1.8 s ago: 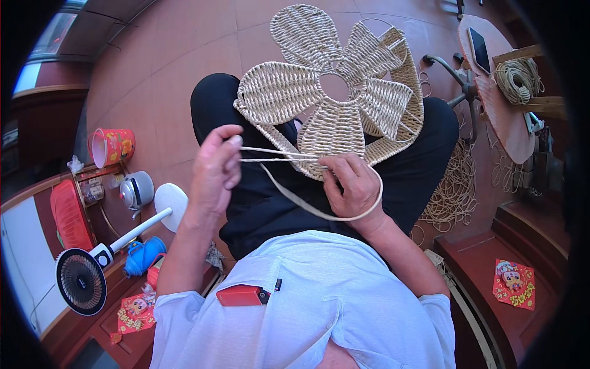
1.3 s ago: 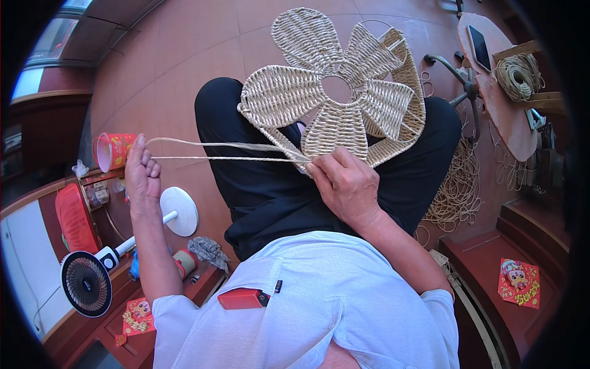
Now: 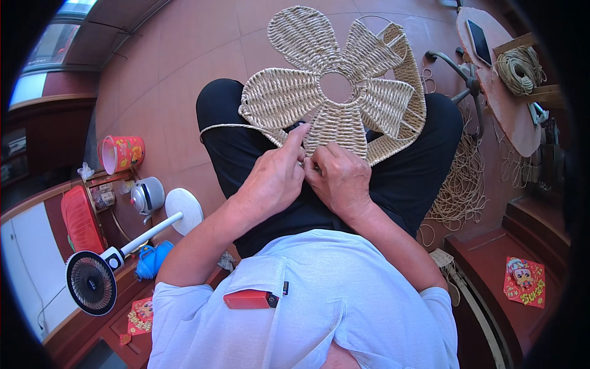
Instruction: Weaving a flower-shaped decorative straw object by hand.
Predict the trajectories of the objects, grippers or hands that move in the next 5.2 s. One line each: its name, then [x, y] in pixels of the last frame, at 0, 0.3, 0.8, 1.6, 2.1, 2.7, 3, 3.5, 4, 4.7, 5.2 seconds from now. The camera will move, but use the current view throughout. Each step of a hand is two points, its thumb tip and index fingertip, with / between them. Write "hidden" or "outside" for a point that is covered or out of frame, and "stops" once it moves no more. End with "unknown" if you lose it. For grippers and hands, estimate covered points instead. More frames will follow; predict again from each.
straw weaving cord: [242, 125] [241, 130] [239, 131] [243, 134] [244, 135] [257, 145] [447, 140] [211, 91] [207, 82] [262, 64] [273, 63]
left hand: [293, 163]/[307, 123] [295, 160]/[304, 132] [300, 156]/[308, 129] [300, 157]/[309, 128] [295, 161]/[303, 124] [319, 177]/[316, 165] [293, 160]/[292, 164] [218, 132]/[230, 144] [184, 106]/[193, 98] [292, 164]/[300, 122] [303, 154]/[305, 129]
right hand: [311, 162]/[323, 166] [317, 167]/[324, 167] [323, 168]/[325, 161] [319, 168]/[318, 162] [317, 165]/[322, 149] [324, 175]/[329, 167] [489, 109]/[480, 94] [327, 165]/[335, 165] [311, 158]/[322, 164] [317, 167]/[322, 163] [323, 169]/[324, 160]

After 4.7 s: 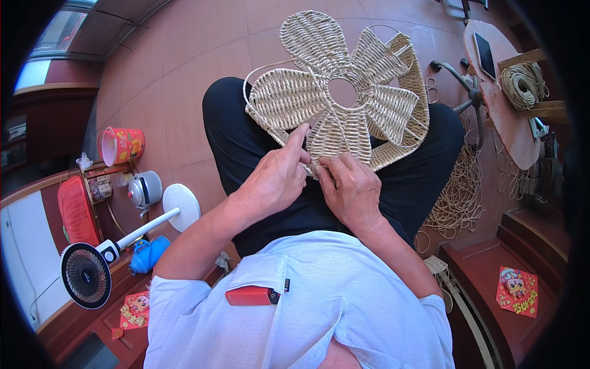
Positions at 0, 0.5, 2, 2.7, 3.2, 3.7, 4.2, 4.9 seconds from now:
straw weaving cord: [272, 64] [282, 63] [375, 182] [241, 178] [214, 166] [213, 168] [230, 175] [236, 190]
left hand: [296, 165]/[305, 124] [307, 155]/[309, 130] [250, 139]/[270, 120] [345, 201]/[354, 159] [293, 165]/[290, 159] [298, 175]/[291, 176] [310, 165]/[303, 163] [310, 176]/[305, 174]
right hand: [320, 169]/[325, 166] [326, 171]/[328, 162] [443, 178]/[437, 175] [339, 187]/[339, 183] [378, 165]/[382, 148] [357, 169]/[348, 149] [358, 164]/[349, 156] [360, 166]/[347, 158]

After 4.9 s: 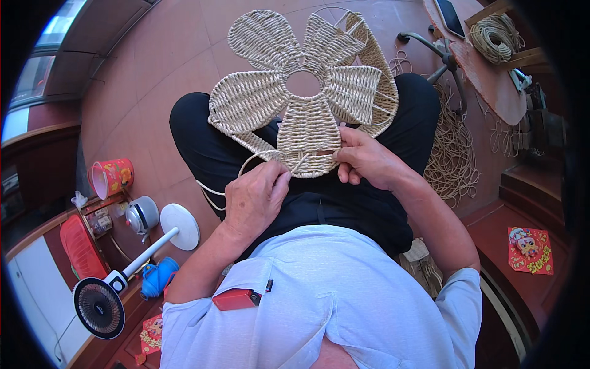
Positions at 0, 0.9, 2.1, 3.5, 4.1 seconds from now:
straw weaving cord: [216, 201] [215, 179] [367, 127] [437, 125] [365, 134]
left hand: [285, 174]/[280, 173] [300, 162]/[298, 155] [254, 131]/[257, 129] [342, 152]/[334, 154] [340, 156]/[335, 152]
right hand: [336, 154]/[322, 149] [335, 154]/[321, 135] [408, 127]/[404, 138] [467, 80]/[468, 81] [356, 157]/[348, 125]

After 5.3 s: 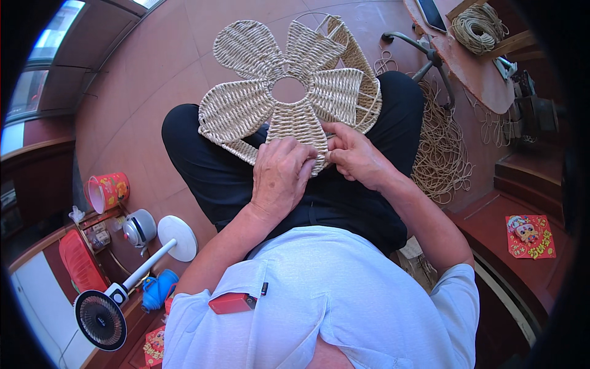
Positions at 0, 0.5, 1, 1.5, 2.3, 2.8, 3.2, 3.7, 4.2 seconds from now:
straw weaving cord: hidden hidden [304, 171] [236, 71] [263, 55] [255, 71] stops
left hand: [312, 162]/[311, 156] [322, 166]/[325, 157] [272, 191]/[268, 183] [205, 62]/[222, 54] [273, 139]/[273, 129] [302, 165]/[307, 156] [311, 163]/[316, 153] [314, 164]/[316, 154] [320, 161]/[320, 153]
right hand: [330, 157]/[317, 129] [331, 166]/[332, 139] [331, 159]/[334, 153] [332, 154]/[345, 150] [333, 153]/[337, 147] [331, 150]/[330, 151] [331, 154]/[333, 156] [331, 156]/[327, 159] [333, 158]/[328, 160]

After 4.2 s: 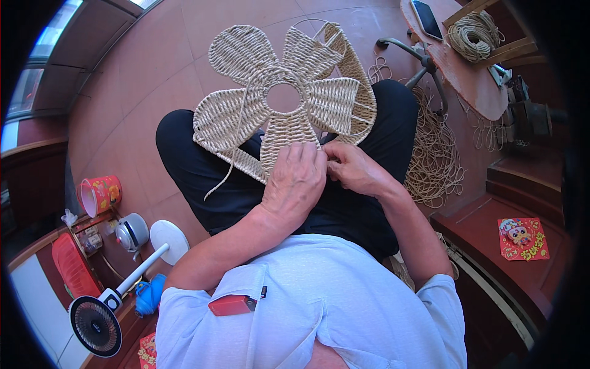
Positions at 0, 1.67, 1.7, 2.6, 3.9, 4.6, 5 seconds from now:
flower-shaped woven straw basket: [284, 101] [272, 106] [272, 106] [279, 104] stops
straw weaving cord: [250, 79] [322, 243] [322, 242] [329, 233] [323, 231] [309, 227] [311, 228]
left hand: [314, 169]/[314, 161] [278, 169]/[281, 166] [275, 169]/[278, 165] [256, 164]/[256, 148] [266, 171]/[269, 138] stops
right hand: [327, 165]/[322, 167] [312, 174]/[308, 166] [319, 174]/[315, 169] [334, 169]/[338, 167] [317, 164]/[322, 161] [284, 170]/[284, 165] [285, 170]/[289, 167]

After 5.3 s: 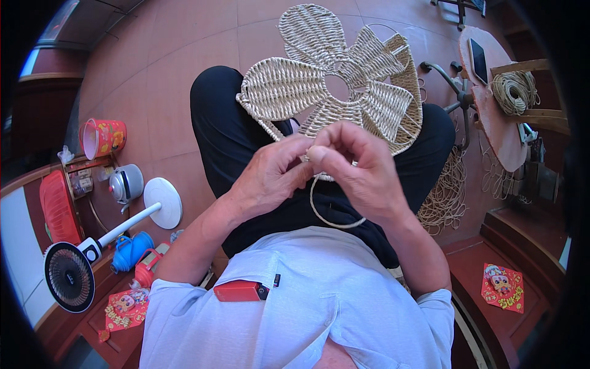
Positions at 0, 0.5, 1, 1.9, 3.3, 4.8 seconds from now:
straw weaving cord: [339, 226] [202, 145] [204, 151] [218, 99] [222, 98] [223, 100]
left hand: [319, 162]/[320, 156] [141, 113]/[150, 111] [138, 124]/[146, 122] [236, 136]/[228, 91] [295, 156]/[307, 134] [296, 153]/[310, 127]
right hand: [312, 152]/[318, 153] [377, 138]/[372, 135] [316, 161]/[326, 157] [306, 152]/[317, 150] [318, 169]/[320, 157] [320, 160]/[323, 155]

